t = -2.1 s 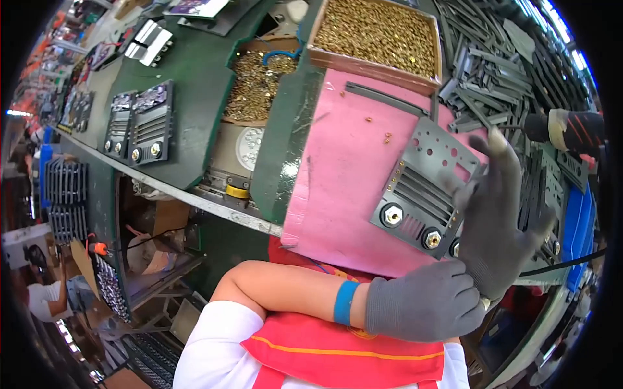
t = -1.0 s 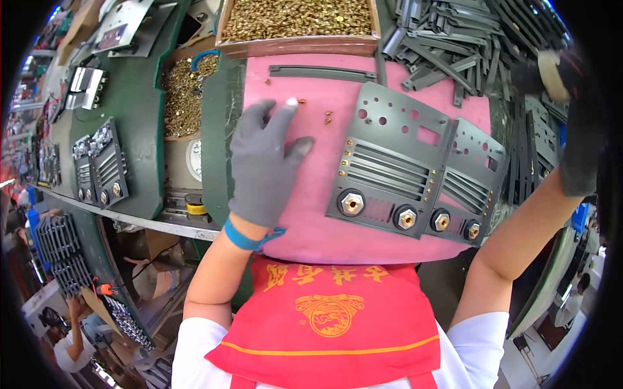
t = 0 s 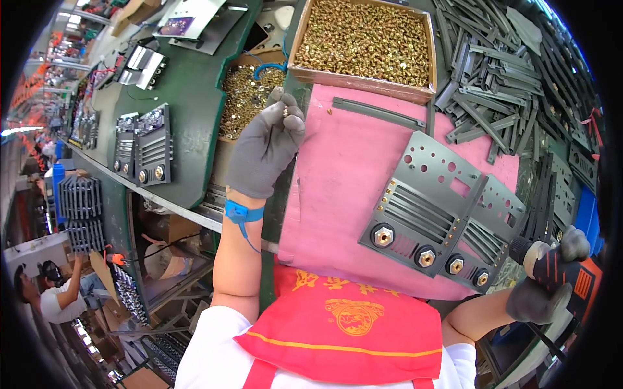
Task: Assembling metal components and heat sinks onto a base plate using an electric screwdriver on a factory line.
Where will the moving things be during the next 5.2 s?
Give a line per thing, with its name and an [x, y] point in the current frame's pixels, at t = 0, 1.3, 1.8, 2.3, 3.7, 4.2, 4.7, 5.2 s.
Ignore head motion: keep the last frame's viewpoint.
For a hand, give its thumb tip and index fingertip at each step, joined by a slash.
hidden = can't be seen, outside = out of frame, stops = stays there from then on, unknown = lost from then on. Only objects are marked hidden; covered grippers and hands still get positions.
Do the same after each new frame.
black and orange electric screwdriver: [553, 269] [505, 334] [506, 329] [504, 336] [532, 305] [530, 298] [507, 275] [502, 271]
gray vented panel with brass sockets: [422, 204] [422, 204] [422, 204] [422, 204] [359, 176] [336, 170] stops
gray vented panel with brass sockets: [485, 235] [485, 235] [485, 235] [485, 235] [485, 235] [487, 238] [463, 230] [460, 231]
small brass screws: [285, 112] [426, 259] [430, 262] [427, 253] hidden hidden hidden hidden
left hand: [275, 109]/[280, 93] [431, 246]/[423, 260] [434, 254]/[424, 259] [430, 242]/[431, 263] [311, 179]/[307, 159] [447, 251]/[452, 215] [416, 247]/[424, 208] [420, 246]/[428, 219]
right hand: [560, 285]/[560, 265] [544, 356]/[539, 333] [545, 356]/[542, 332] [558, 334]/[555, 312] unknown

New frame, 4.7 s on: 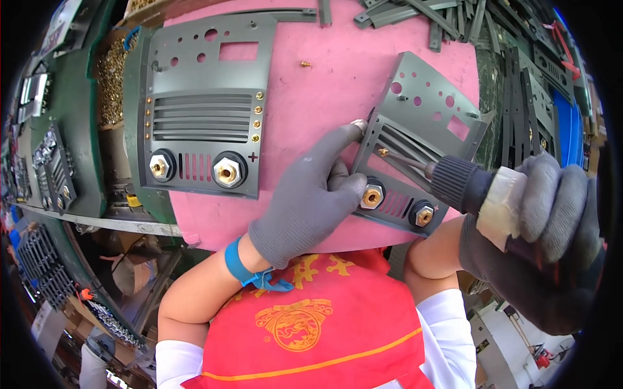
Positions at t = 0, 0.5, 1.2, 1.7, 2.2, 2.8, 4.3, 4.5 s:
black and orange electric screwdriver: [506, 207] [496, 203] [439, 200] [537, 255] [524, 245] [517, 201] [460, 179] [534, 217]
left hand: [353, 182]/[352, 127] [359, 180]/[361, 139] [358, 181]/[356, 146] [340, 148]/[367, 138] [350, 128]/[373, 165] [368, 184]/[361, 121] [344, 170]/[347, 137] [340, 147]/[364, 135]
right hand: [561, 319]/[562, 277] [566, 325]/[554, 264] [495, 367]/[512, 255] unknown

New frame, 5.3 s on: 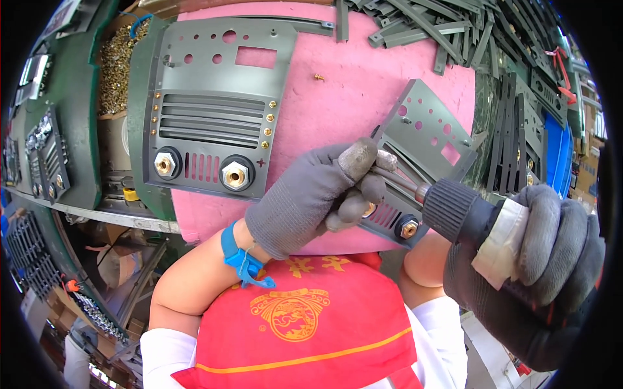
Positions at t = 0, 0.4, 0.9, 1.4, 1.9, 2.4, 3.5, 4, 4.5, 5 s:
black and orange electric screwdriver: [504, 244] [503, 197] [474, 174] [448, 173] [519, 237] [513, 233] [471, 149] [564, 228] [587, 144] hidden
gray vented panel with brass sockets: [216, 110] [216, 110] [216, 110] [216, 110] [216, 110] [216, 110] [216, 110] [216, 110] [231, 106] [210, 109]
gray vented panel with brass sockets: [421, 161] [412, 164] [411, 164] [408, 166] [416, 166] [416, 166] [409, 167] [414, 171] hidden hidden
left hand: [358, 121]/[391, 170] [368, 177]/[368, 124] [365, 174]/[368, 138] [352, 182]/[359, 141] [356, 145]/[370, 133] [365, 134]/[390, 141] [373, 163]/[376, 124] [356, 172]/[364, 119] [167, 125]/[160, 93] [152, 186]/[142, 153]
right hand: [535, 340]/[541, 310] [568, 294]/[558, 253] [561, 289]/[533, 212] [535, 216]/[504, 172] [566, 312]/[561, 278] [547, 342]/[555, 295] [559, 192]/[503, 140] unknown

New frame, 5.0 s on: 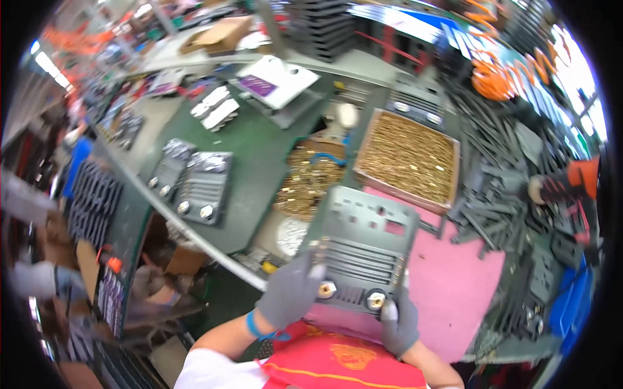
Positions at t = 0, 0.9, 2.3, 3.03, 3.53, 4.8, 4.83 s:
gray vented panel with brass sockets: [364, 251] [427, 92] hidden hidden hidden hidden hidden
gray channel strip: [413, 218] [413, 218] [400, 224] [382, 232] stops
gray channel strip: hidden hidden hidden [409, 317] [388, 323] stops
gray channel strip: hidden hidden hidden [408, 311] [408, 311] [391, 315] [390, 317]
left hand: [320, 275]/[321, 255] [387, 94]/[388, 89] [393, 233]/[405, 224] [371, 312]/[381, 298] [349, 324]/[359, 317] [363, 309]/[370, 299] [364, 310]/[370, 300]
right hand: [386, 301]/[405, 269] [466, 116]/[462, 117] [451, 248]/[450, 242] [426, 329]/[435, 317] [419, 334]/[426, 322] [416, 315]/[419, 301] [415, 315]/[418, 301]

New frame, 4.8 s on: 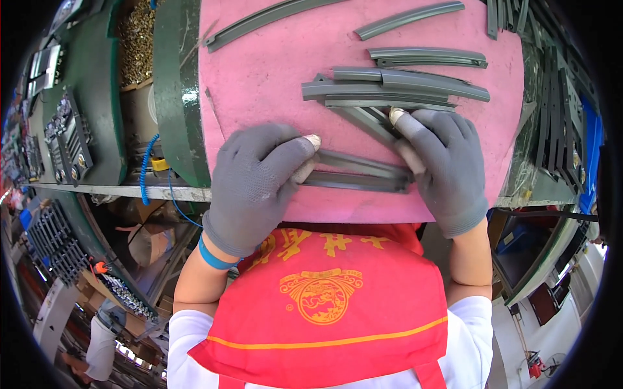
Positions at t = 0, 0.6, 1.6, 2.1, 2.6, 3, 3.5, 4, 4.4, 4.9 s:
gray channel strip: [352, 181] [352, 181] [352, 181] [352, 181] [352, 181] [334, 188] [420, 179] [442, 175] stops
gray channel strip: [358, 163] [362, 172] [362, 172] [362, 172] [362, 172] [341, 176] [375, 164] [290, 163] [296, 163] [296, 163]
gray channel strip: hidden [372, 128] [369, 149] [372, 153] [364, 150] [364, 150] [373, 147] [300, 147] stops
gray channel strip: hidden [377, 112] [377, 110] [382, 136] [370, 127] [370, 127] [381, 121] [300, 135] stops
gray channel strip: [368, 90] [372, 80] [362, 80] [362, 80] [362, 80] [362, 80] [362, 80] [359, 80] [310, 103] [285, 119]
left hand: [306, 161]/[306, 141] [344, 145]/[347, 102] [315, 133]/[308, 103] [323, 144]/[342, 119] [280, 168]/[272, 140] [284, 191]/[273, 172] [341, 179]/[356, 147] [258, 173]/[266, 152] [286, 145]/[283, 116] [242, 122]/[244, 96]
right hand: [409, 146]/[404, 118] [430, 119]/[433, 92] [424, 165]/[419, 144] [423, 179]/[414, 155] [419, 190]/[422, 174] [395, 198]/[391, 190] [463, 189]/[463, 178] [433, 111]/[427, 81] [388, 110]/[375, 88] [449, 95]/[454, 71]

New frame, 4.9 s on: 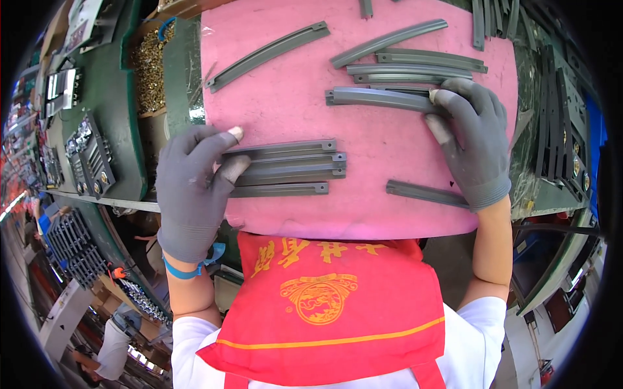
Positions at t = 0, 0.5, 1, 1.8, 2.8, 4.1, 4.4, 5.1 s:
gray channel strip: [427, 194] [427, 194] [427, 194] [427, 194] [427, 194] [427, 194] [427, 194] [458, 194]
gray channel strip: [385, 97] [411, 118] [390, 131] [281, 126] hidden [269, 141] stops
gray channel strip: [394, 89] [388, 103] [404, 105] [292, 114] hidden [272, 130] stops
gray channel strip: [420, 92] [423, 100] [425, 97] [303, 93] hidden [294, 117] stops
gray channel strip: [409, 70] [409, 70] [409, 70] [408, 70] [433, 172] [439, 176] [439, 176] [461, 185]
gray channel strip: [431, 58] [431, 58] [431, 58] [431, 58] [431, 58] [431, 58] [431, 58] [459, 173]
gray channel strip: [409, 79] [409, 79] [409, 79] [409, 79] [416, 57] [275, 60] [260, 50] [262, 53]
gray channel strip: [387, 40] [387, 40] [387, 40] [387, 40] [387, 40] [368, 29] [395, 45] [345, 93]
left hand: [243, 154]/[242, 132] [327, 108]/[340, 81] [348, 114]/[350, 94] [231, 123]/[232, 111] [359, 81]/[377, 62] [214, 89]/[217, 78] [202, 85]/[203, 75] [429, 196]/[446, 175]
right hand: [435, 115]/[436, 91] [460, 129]/[456, 111] [434, 148]/[437, 129] [408, 107]/[391, 81] [467, 178]/[464, 164] [408, 29]/[400, 18] [436, 54]/[425, 39] [473, 195]/[474, 180]

